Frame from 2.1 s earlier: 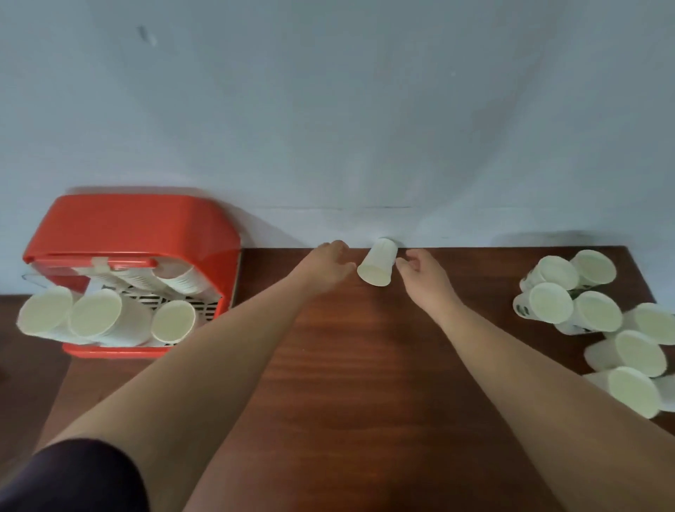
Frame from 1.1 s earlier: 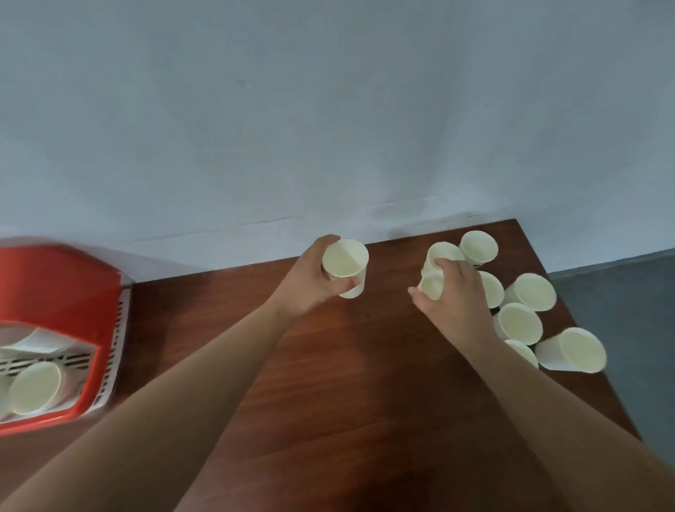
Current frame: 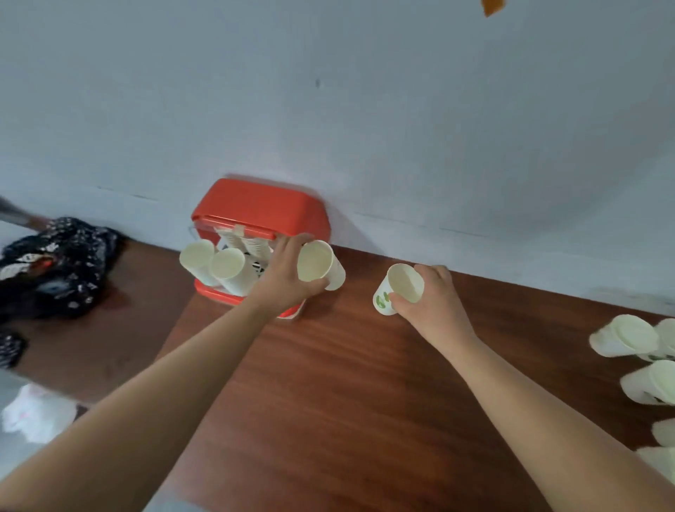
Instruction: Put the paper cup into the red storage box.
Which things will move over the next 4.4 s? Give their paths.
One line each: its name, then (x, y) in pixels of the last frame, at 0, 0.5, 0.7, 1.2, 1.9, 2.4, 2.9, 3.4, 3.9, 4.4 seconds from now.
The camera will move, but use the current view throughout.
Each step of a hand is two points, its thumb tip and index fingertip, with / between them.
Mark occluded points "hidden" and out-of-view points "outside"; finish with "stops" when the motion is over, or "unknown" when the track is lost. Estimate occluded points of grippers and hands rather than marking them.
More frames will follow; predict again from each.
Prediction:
white paper cup: (321, 265) (263, 274) (270, 281) hidden hidden hidden hidden hidden hidden hidden
white paper cup with green print: (399, 288) (319, 283) (307, 280) (257, 273) (269, 285) hidden hidden hidden hidden hidden
white paper cup: (659, 462) (659, 462) (659, 462) (659, 462) (659, 462) (659, 462) (659, 462) outside (666, 459) (484, 340)
white paper cup: hidden hidden hidden hidden hidden hidden hidden outside outside (595, 369)
left hand: (326, 283)/(312, 241) (273, 289)/(259, 250) (278, 298)/(271, 261) (227, 273)/(228, 251) (231, 277)/(224, 250) (280, 291)/(281, 272) (638, 402)/(619, 367) outside outside (527, 377)/(495, 324)
right hand: (391, 297)/(412, 269) (312, 288)/(335, 264) (301, 287)/(321, 262) (251, 286)/(266, 254) (261, 302)/(279, 270) (361, 321)/(384, 303) outside outside outside (611, 403)/(646, 354)

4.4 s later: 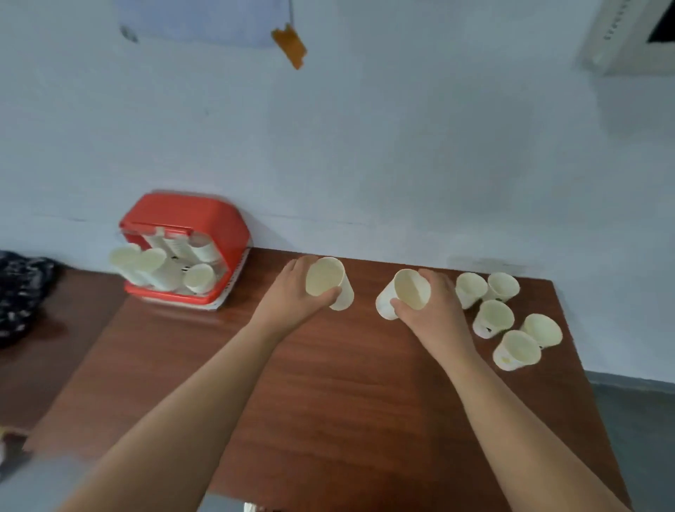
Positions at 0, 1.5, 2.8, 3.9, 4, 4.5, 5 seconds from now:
white paper cup: (404, 292) (178, 254) (174, 270) hidden hidden hidden hidden
white paper cup with black print: (493, 318) (493, 318) (493, 318) (493, 318) (482, 316) (459, 319) (435, 317)
white paper cup with yellow print: (517, 350) (517, 350) (517, 350) (517, 350) (504, 347) (510, 327) (478, 304)
left hand: (337, 290)/(324, 263) (160, 253)/(166, 246) (165, 273)/(167, 262) (482, 323)/(485, 308) (476, 327)/(479, 314) (470, 315)/(467, 311) (453, 320)/(447, 292)
right hand: (394, 302)/(417, 270) (171, 266)/(189, 240) (216, 286)/(237, 267) (514, 359)/(525, 340) (513, 360)/(516, 346) (532, 339)/(534, 338) (502, 297)/(506, 296)

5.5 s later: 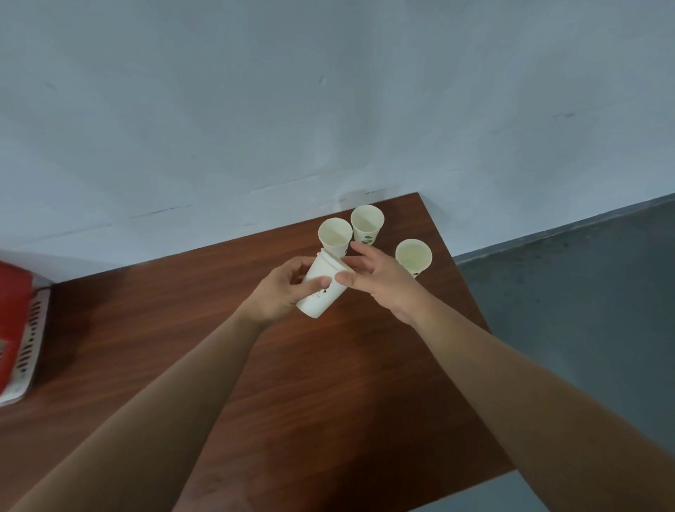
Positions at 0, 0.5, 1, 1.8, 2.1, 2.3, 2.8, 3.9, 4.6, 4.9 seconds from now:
white paper cup with black print: (322, 287) (325, 283) (313, 284) (293, 279) (298, 272) (288, 271) (270, 280) (14, 387) outside outside
white paper cup with black print: (412, 258) (407, 256) (349, 246) (308, 251) hidden hidden hidden hidden hidden hidden
white paper cup with green print: (367, 224) (367, 224) (367, 224) (378, 219) (321, 216) (317, 229) (280, 251) hidden hidden hidden
white paper cup: (334, 235) (334, 235) (334, 235) (334, 235) (334, 235) (334, 235) (331, 233) outside outside outside
left hand: (329, 280)/(324, 266) (331, 266)/(328, 261) (322, 272)/(317, 257) (295, 267)/(291, 256) (298, 261)/(297, 249) (288, 259)/(286, 248) (266, 270)/(264, 258) outside outside outside
right hand: (335, 277)/(348, 246) (392, 263)/(418, 232) (354, 230)/(357, 230) (383, 223)/(385, 222) (334, 210)/(338, 213) (323, 226)/(325, 214) (317, 247)/(333, 212) outside outside outside

